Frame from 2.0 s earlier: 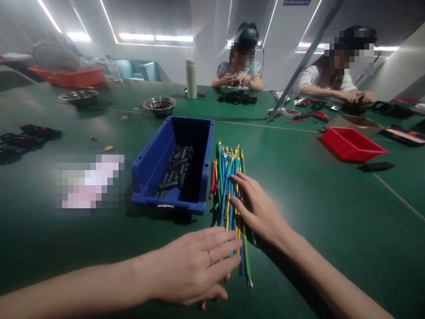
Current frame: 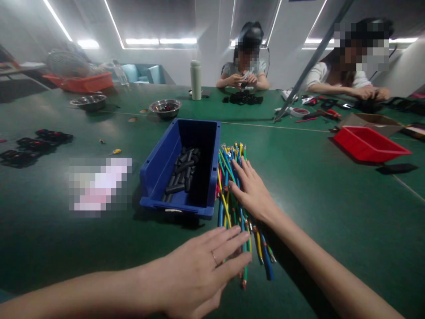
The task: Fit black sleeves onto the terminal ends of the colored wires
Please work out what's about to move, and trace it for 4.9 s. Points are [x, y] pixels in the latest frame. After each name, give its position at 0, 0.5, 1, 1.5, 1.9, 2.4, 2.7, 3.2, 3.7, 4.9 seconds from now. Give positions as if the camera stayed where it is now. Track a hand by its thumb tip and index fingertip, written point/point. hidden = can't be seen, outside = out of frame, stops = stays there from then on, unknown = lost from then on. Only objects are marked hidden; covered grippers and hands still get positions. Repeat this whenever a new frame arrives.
green-yellow wire with ring terminal: hidden hidden [252, 187] [261, 198] [260, 215] [271, 209] [269, 209] [266, 212] [270, 222] [283, 218]
left hand: [226, 294]/[251, 257] [219, 277]/[243, 261] [221, 287]/[243, 234] [237, 282]/[234, 246] [242, 284]/[255, 276] [239, 270]/[250, 266] [245, 277]/[261, 266] [250, 285]/[256, 279] [207, 250]/[224, 244] [194, 195]/[193, 200]
right hand: [229, 182]/[232, 161] [221, 182]/[230, 164] [244, 208]/[238, 183] [260, 208]/[258, 185] [253, 209]/[248, 196] [272, 204]/[265, 190] [262, 206]/[266, 210] [263, 203]/[264, 190] [268, 211]/[262, 201] [274, 193]/[263, 192]

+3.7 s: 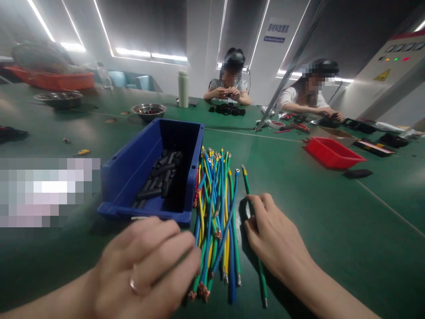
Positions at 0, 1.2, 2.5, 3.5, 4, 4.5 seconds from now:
green-yellow wire with ring terminal: [254, 229] [267, 221] [261, 218] [263, 214] [265, 219] [264, 225]
left hand: [178, 265]/[200, 256] [170, 199]/[170, 206] [171, 222]/[174, 213] [176, 217]/[184, 205] [176, 219]/[185, 206] [178, 222]/[184, 212]
right hand: [252, 217]/[246, 206] [257, 194]/[246, 195] [255, 218]/[249, 216] [262, 216]/[247, 207] [259, 222]/[246, 212] [259, 223]/[245, 216]

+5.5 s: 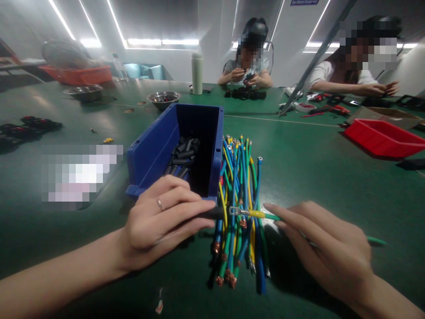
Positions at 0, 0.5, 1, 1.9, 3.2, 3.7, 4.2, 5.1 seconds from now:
green-yellow wire with ring terminal: [305, 225] [304, 230] [301, 228] [302, 230] [306, 234] [307, 235] [305, 237] [306, 239]
black sleeve: [210, 213] [209, 216] [211, 214] [211, 216] [215, 222] [215, 221] [217, 226] [218, 230]
left hand: [206, 219]/[212, 204] [209, 216]/[214, 207] [209, 215]/[215, 206] [210, 216]/[217, 209] [211, 223]/[219, 214] [211, 222]/[219, 213] [214, 226]/[221, 217] [217, 231]/[223, 221]
right hand: [283, 221]/[268, 207] [285, 223]/[270, 212] [281, 223]/[267, 215] [277, 224]/[265, 215] [272, 232]/[260, 217] [270, 232]/[259, 217] [268, 233]/[256, 219] [268, 234]/[256, 222]

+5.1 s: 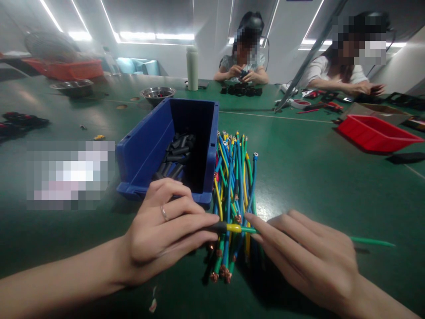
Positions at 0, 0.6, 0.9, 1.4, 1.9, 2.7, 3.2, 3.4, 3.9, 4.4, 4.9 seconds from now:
green-yellow wire with ring terminal: [299, 235] [297, 233] [295, 230] [294, 233] [294, 233] [295, 236] [296, 236] [296, 236] [295, 236] [290, 236] [289, 238]
black sleeve: [212, 228] [220, 222] [226, 216] [225, 221] [224, 223] [227, 229] [229, 231] [231, 231] [232, 233] [234, 231] [229, 230]
left hand: [210, 229]/[217, 219] [214, 243]/[211, 197] [199, 218]/[206, 211] [203, 219]/[206, 213] [205, 221]/[208, 215] [210, 227]/[211, 221] [212, 230]/[215, 221] [211, 230]/[216, 221] [212, 234]/[211, 224] [207, 230]/[213, 223] [204, 225]/[207, 232]

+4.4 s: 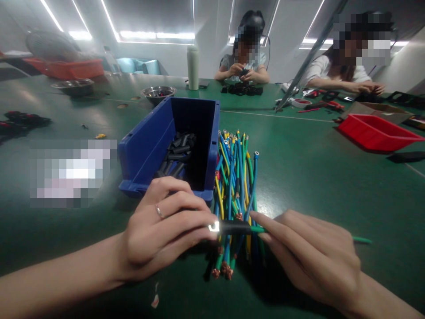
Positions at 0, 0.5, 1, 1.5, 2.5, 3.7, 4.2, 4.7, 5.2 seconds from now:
left hand: [207, 225]/[214, 219] [205, 221]/[208, 228] [199, 221]/[207, 230] [205, 229]/[213, 217] [208, 226]/[213, 218] [202, 222]/[210, 220] [201, 223]/[211, 222] [202, 222]/[210, 222] [202, 222]/[206, 229]
right hand: [267, 229]/[253, 217] [263, 232]/[249, 220] stops

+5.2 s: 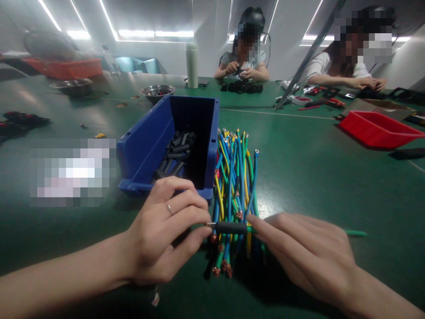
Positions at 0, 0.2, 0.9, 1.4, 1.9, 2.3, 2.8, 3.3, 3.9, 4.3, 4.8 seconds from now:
green-yellow wire with ring terminal: [287, 230] [288, 231] [295, 239] [297, 241] [297, 241] [295, 240] [283, 244] [281, 230] [307, 218] [309, 219] [310, 222]
black sleeve: [232, 229] [232, 227] [235, 239] [236, 240] [236, 242] [235, 241] [222, 230] [228, 192] [265, 157] [269, 159] [269, 160]
left hand: [203, 221]/[208, 227] [204, 224]/[212, 224] [211, 234]/[218, 233] [210, 234]/[221, 235] [212, 237]/[221, 236] [211, 237]/[219, 236] [195, 216]/[203, 225] [176, 202]/[180, 183] [219, 282]/[234, 284] [218, 271]/[241, 268] [220, 273]/[240, 272]
right hand: [268, 232]/[248, 219] [269, 232]/[250, 219] [252, 246]/[244, 228] [254, 243]/[245, 230] [254, 245]/[243, 229] [254, 242]/[244, 227] [268, 241]/[261, 241] [292, 239]/[281, 234] [283, 188]/[289, 198] [290, 189]/[289, 185] [299, 225]/[303, 231]

